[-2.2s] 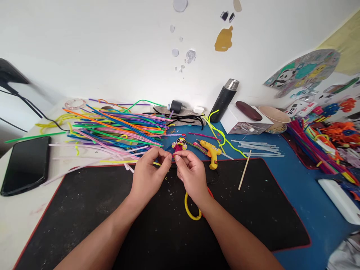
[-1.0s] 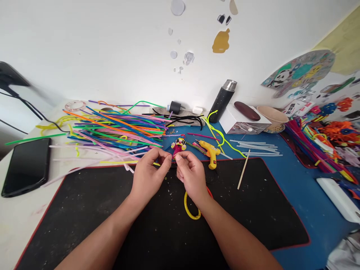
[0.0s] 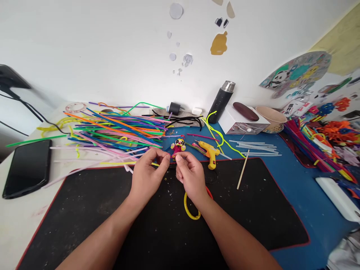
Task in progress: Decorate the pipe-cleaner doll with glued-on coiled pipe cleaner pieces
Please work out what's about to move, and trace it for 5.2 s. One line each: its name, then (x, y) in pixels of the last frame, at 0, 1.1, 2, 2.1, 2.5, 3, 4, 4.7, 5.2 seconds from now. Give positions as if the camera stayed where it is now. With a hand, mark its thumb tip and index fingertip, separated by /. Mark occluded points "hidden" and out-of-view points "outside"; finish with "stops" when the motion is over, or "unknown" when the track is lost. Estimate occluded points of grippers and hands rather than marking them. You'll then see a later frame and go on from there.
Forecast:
small curled magenta pipe cleaner piece: (173, 157) (160, 186) stops
small curled magenta pipe cleaner piece: hidden hidden hidden hidden hidden (186, 169) (187, 167) (179, 162) (168, 169)
left hand: (168, 155)/(167, 162) (155, 179)/(150, 188) (160, 163)/(160, 165) (161, 163)/(161, 164) (161, 161)/(162, 163) (154, 149)/(156, 147) (184, 168)/(183, 170) (179, 160)/(175, 162) (169, 171)/(164, 171)
right hand: (176, 154)/(175, 158) (172, 177)/(169, 180) (168, 178)/(168, 178) (168, 178)/(169, 178) (178, 173)/(178, 175) (204, 169)/(204, 171) (208, 174)/(206, 175) (202, 178)/(200, 180) (181, 184)/(178, 186)

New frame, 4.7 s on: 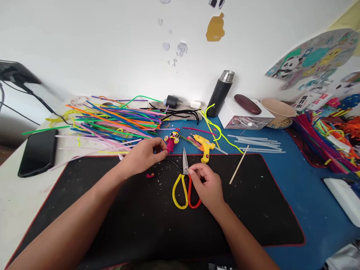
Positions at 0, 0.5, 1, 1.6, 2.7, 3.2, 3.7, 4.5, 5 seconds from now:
small curled magenta pipe cleaner piece: (167, 153) (156, 159) (154, 160) (158, 166) (157, 162) (157, 166) (157, 167) (154, 170) (155, 169)
left hand: (168, 152)/(165, 154) (156, 162)/(152, 161) (155, 164)/(151, 164) (157, 170)/(155, 170) (157, 162)/(153, 165) (156, 166)/(153, 169) (156, 166)/(153, 169) (153, 166)/(151, 172) (153, 169)/(150, 174)
right hand: (191, 170)/(190, 173) (171, 175)/(169, 177) (170, 173)/(167, 175) (163, 166)/(161, 168) (162, 163)/(163, 167) (161, 164)/(161, 168) (161, 165)/(161, 170) (159, 167)/(159, 171) (160, 169)/(159, 169)

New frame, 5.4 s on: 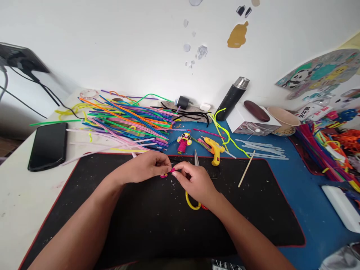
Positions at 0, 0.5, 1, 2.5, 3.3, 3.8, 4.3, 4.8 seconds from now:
small curled magenta pipe cleaner piece: (173, 170) (174, 167) (174, 169) (170, 173) (163, 172) (163, 172) (167, 164) (171, 166)
left hand: (173, 169)/(168, 174) (175, 166)/(170, 171) (174, 171)/(168, 175) (169, 158)/(163, 164) (164, 155)/(162, 159) (163, 156)/(162, 159) (166, 160)/(165, 164) (170, 166)/(167, 171)
right hand: (175, 172)/(173, 171) (177, 170)/(175, 170) (175, 173)/(172, 170) (175, 172)/(172, 174) (169, 169)/(164, 173) (169, 169)/(165, 172) (172, 164)/(170, 167) (175, 166)/(173, 169)

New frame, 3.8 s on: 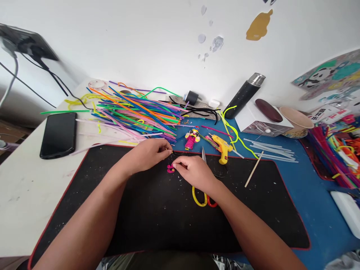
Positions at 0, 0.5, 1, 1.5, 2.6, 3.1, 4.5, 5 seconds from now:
small curled magenta pipe cleaner piece: (170, 167) (175, 159) (179, 162) (178, 164) (182, 163) (183, 163) (185, 164) (182, 165)
left hand: (172, 151)/(170, 155) (175, 156)/(173, 159) (179, 162)/(175, 167) (175, 165)/(173, 169) (180, 165)/(177, 167) stops
right hand: (176, 164)/(172, 168) (180, 160)/(178, 163) (183, 162)/(181, 165) (181, 166)/(180, 168) (183, 163)/(183, 165) (186, 163)/(185, 163) (185, 163)/(186, 165) (185, 168)/(184, 168)

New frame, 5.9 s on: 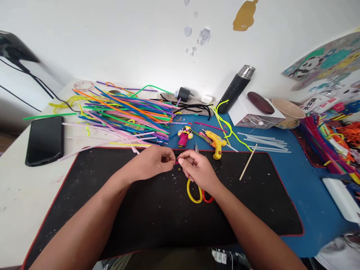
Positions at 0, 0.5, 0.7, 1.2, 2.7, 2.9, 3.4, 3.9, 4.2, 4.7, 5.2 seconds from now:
left hand: (173, 165)/(172, 167) (174, 165)/(172, 167) (174, 164)/(173, 166) (172, 168)/(172, 170) (174, 164)/(174, 167) (174, 164)/(174, 167) (175, 157)/(173, 161) (175, 161)/(171, 166) (179, 153)/(174, 159) (175, 163)/(171, 167) (170, 159)/(167, 164)
right hand: (179, 159)/(179, 161) (179, 163)/(180, 165) (179, 166)/(180, 168) (178, 171)/(180, 174) (182, 167)/(181, 169) (181, 167)/(180, 169) (181, 165)/(182, 168) (178, 165)/(178, 167) (179, 157)/(179, 158) (178, 163)/(178, 167) (175, 165)/(175, 169)

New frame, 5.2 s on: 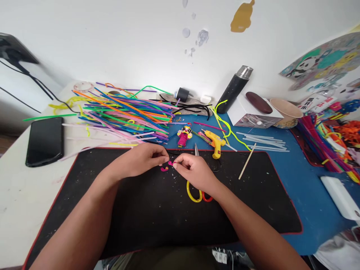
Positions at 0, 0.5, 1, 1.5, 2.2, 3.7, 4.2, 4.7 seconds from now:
left hand: (170, 158)/(167, 164) (165, 163)/(165, 167) (161, 161)/(160, 165) (162, 161)/(159, 164) stops
right hand: (174, 164)/(175, 169) (171, 165)/(171, 170) (171, 163)/(170, 167) (171, 161)/(169, 163) (172, 162)/(168, 164) stops

